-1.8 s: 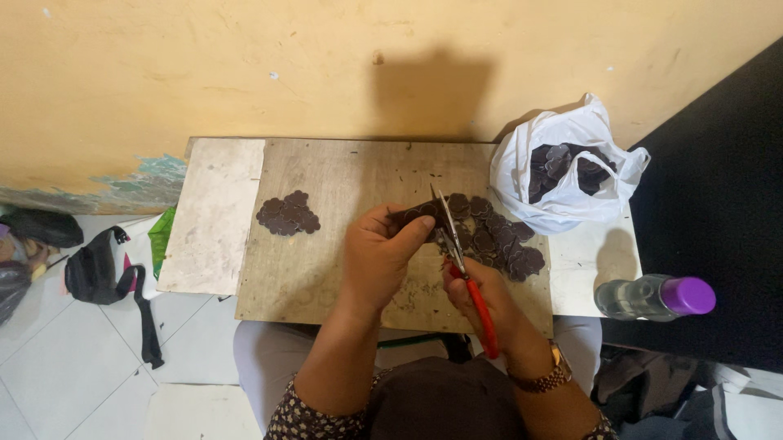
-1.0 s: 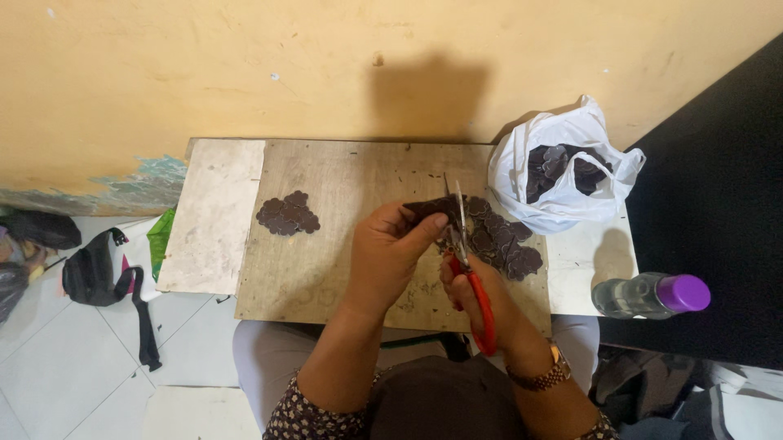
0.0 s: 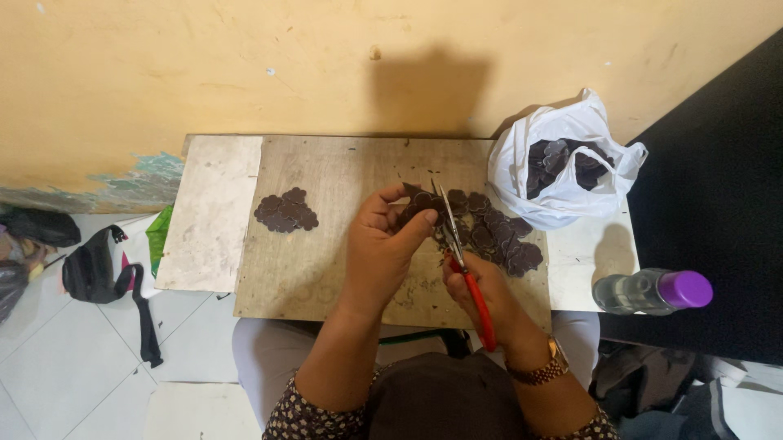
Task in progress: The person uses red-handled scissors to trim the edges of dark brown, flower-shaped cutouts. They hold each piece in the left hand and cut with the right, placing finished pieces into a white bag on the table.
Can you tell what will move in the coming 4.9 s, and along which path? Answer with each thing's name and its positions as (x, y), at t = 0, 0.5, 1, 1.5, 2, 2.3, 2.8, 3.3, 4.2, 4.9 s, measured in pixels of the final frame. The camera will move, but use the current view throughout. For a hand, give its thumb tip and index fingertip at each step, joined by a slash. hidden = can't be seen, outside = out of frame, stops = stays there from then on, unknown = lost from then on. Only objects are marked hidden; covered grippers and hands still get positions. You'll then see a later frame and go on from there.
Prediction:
dark brown flower cutout piece: (423, 207) (422, 213) (436, 204) (438, 195) (433, 196) (437, 198) (437, 202) (435, 205) (434, 211) (433, 215)
left hand: (430, 214)/(420, 187) (430, 221)/(416, 192) (431, 224)/(425, 203) (428, 211)/(435, 212) (425, 210)/(432, 210) (428, 215)/(433, 219) (428, 215)/(434, 218) (435, 221)/(437, 230) (433, 221)/(432, 214) (438, 226)/(436, 222)
right hand: (450, 275)/(450, 284) (452, 284)/(452, 287) (460, 279)/(454, 287) (452, 274)/(447, 278) (446, 281)/(442, 280) (448, 280)/(445, 279) (451, 278)/(447, 284) (445, 283)/(440, 284) (453, 295)/(433, 280) (457, 299)/(440, 288)

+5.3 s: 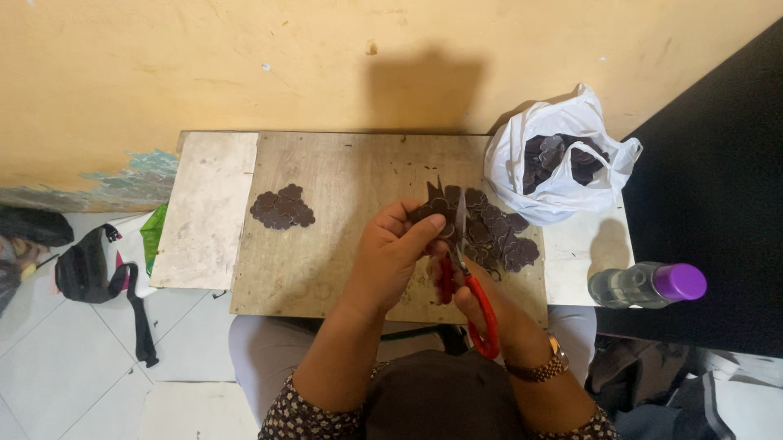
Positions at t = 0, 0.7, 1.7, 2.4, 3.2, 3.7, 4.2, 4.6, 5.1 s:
dark brown flower cutout piece: (432, 213) (433, 210) (425, 217) (433, 223) (444, 229) (451, 229) (451, 228) (447, 227) (434, 228)
left hand: (435, 220)/(437, 216) (439, 221)/(438, 211) (433, 227)/(431, 213) (442, 233)/(441, 224) (447, 235)/(444, 228) (446, 232)/(448, 226) (443, 228)/(452, 227) (442, 226)/(445, 223) (435, 229)/(434, 217)
right hand: (461, 292)/(430, 263) (455, 293)/(435, 278) (459, 295)/(447, 284) (468, 302)/(436, 275) (471, 295)/(440, 281) (471, 294)/(440, 271) (478, 296)/(446, 280) (471, 293)/(447, 279) (460, 294)/(448, 282)

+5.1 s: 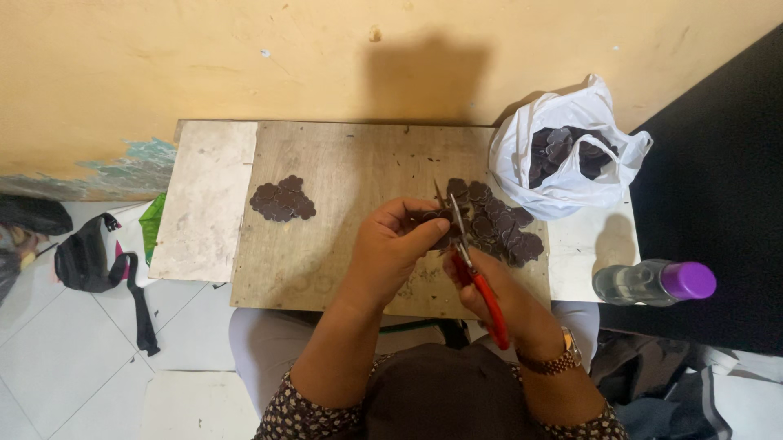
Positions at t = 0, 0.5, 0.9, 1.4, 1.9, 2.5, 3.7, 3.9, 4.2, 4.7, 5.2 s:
dark brown flower cutout piece: (438, 222) (442, 220) (445, 217) (444, 217) (434, 219) (426, 217) (426, 216) (426, 216) (421, 216) (417, 210) (422, 203)
left hand: (439, 224)/(438, 211) (446, 221)/(444, 214) (448, 217)/(445, 215) (447, 218)/(446, 216) (435, 217)/(436, 213) (426, 216)/(427, 213) (430, 217)/(431, 216) (428, 219)/(430, 216) (424, 219)/(425, 217) (422, 214)/(423, 212) (430, 216)/(422, 198)
right hand: (464, 291)/(451, 277) (464, 283)/(444, 272) (456, 277)/(439, 269) (456, 266)/(441, 267) (454, 270)/(443, 277) (453, 270)/(450, 284) (455, 272)/(451, 285) (454, 273)/(452, 286) (453, 274)/(450, 288) (447, 274)/(448, 286) (447, 268)/(443, 280)

